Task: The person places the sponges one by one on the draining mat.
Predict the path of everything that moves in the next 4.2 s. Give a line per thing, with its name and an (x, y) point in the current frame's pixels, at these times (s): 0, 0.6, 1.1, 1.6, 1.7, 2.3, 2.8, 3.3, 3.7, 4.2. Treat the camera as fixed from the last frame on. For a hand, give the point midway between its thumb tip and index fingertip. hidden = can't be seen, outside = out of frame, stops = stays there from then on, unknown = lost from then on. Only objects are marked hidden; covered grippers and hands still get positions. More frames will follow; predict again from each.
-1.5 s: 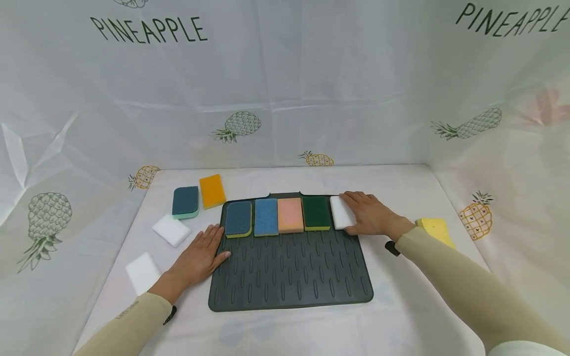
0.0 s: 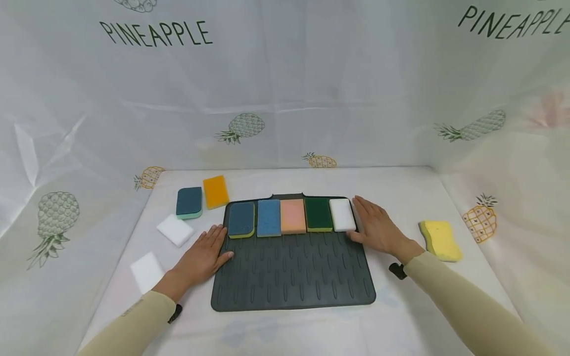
yellow contoured sponge: (441, 240) (441, 240) (441, 240) (441, 240) (441, 240) (440, 239) (439, 236) (440, 238) (428, 229) (329, 223)
right hand: (355, 217) (368, 235) (380, 234) (446, 232) (453, 235) (450, 244) (453, 235) (456, 244) (443, 237) (339, 229)

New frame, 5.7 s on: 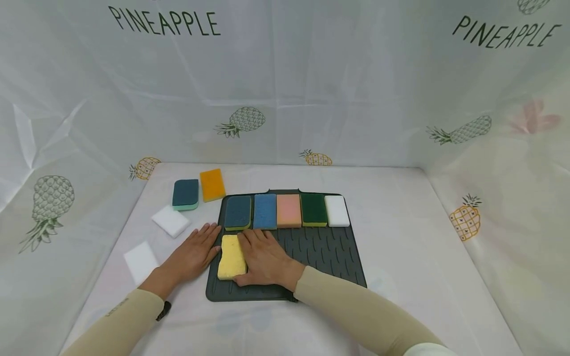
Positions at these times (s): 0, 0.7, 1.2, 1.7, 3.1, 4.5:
right hand: (234, 260) (234, 259) (235, 257) (311, 224) (354, 234) unknown

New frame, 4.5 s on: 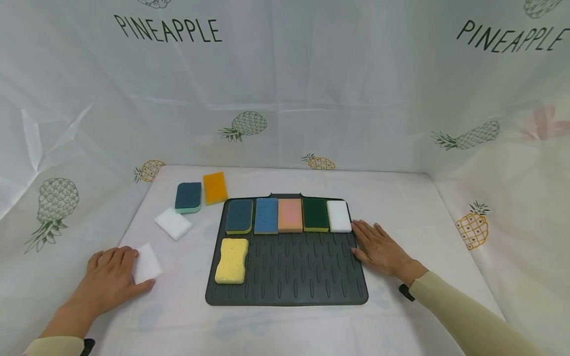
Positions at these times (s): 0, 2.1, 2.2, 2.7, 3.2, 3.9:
white rectangular sponge: (145, 264) (240, 234) (246, 236) (264, 256) stops
left hand: (138, 273) (238, 238) (243, 241) (265, 259) stops

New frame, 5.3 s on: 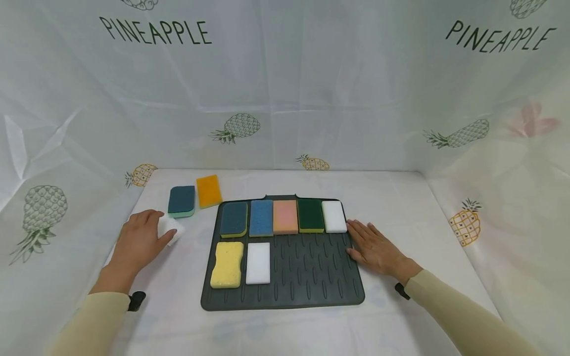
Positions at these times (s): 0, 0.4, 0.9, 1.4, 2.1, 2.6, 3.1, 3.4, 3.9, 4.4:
white rectangular sponge: (167, 228) (167, 229) (166, 226) (168, 226) (157, 222) (165, 210) (209, 205) (235, 211) (274, 240) (287, 258)
left hand: (163, 227) (155, 232) (153, 236) (156, 235) (144, 231) (153, 217) (200, 209) (229, 216) (273, 243) (287, 261)

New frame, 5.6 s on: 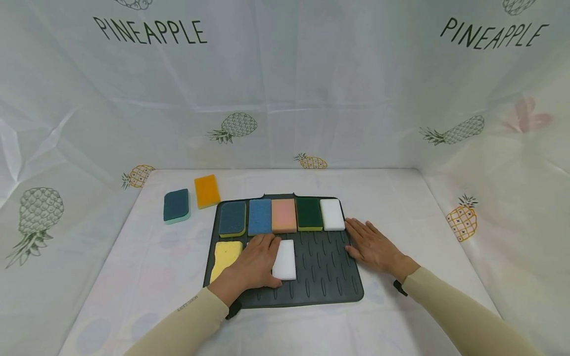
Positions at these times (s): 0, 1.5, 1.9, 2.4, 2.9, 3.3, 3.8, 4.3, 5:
blue and mint scouring sponge: (176, 206) hidden (178, 205) (178, 205) (177, 206) (179, 205) (177, 206) (180, 205) (197, 201)
left hand: (282, 265) (192, 197) (175, 203) (172, 208) (171, 206) (172, 207) (168, 211) (170, 209) (187, 203)

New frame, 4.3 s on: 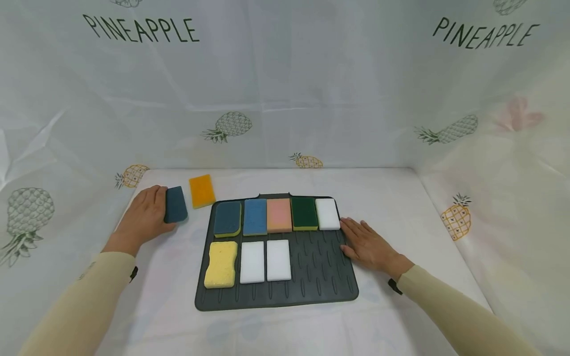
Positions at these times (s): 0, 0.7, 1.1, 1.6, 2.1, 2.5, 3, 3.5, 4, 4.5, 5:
blue and mint scouring sponge: (175, 205) (191, 201) (209, 202) (240, 213) (280, 232) (304, 250) (310, 254) stops
left hand: (164, 209) (181, 203) (201, 205) (235, 215) (278, 235) (303, 253) (310, 258) (310, 260) (310, 260) (310, 260) (288, 229)

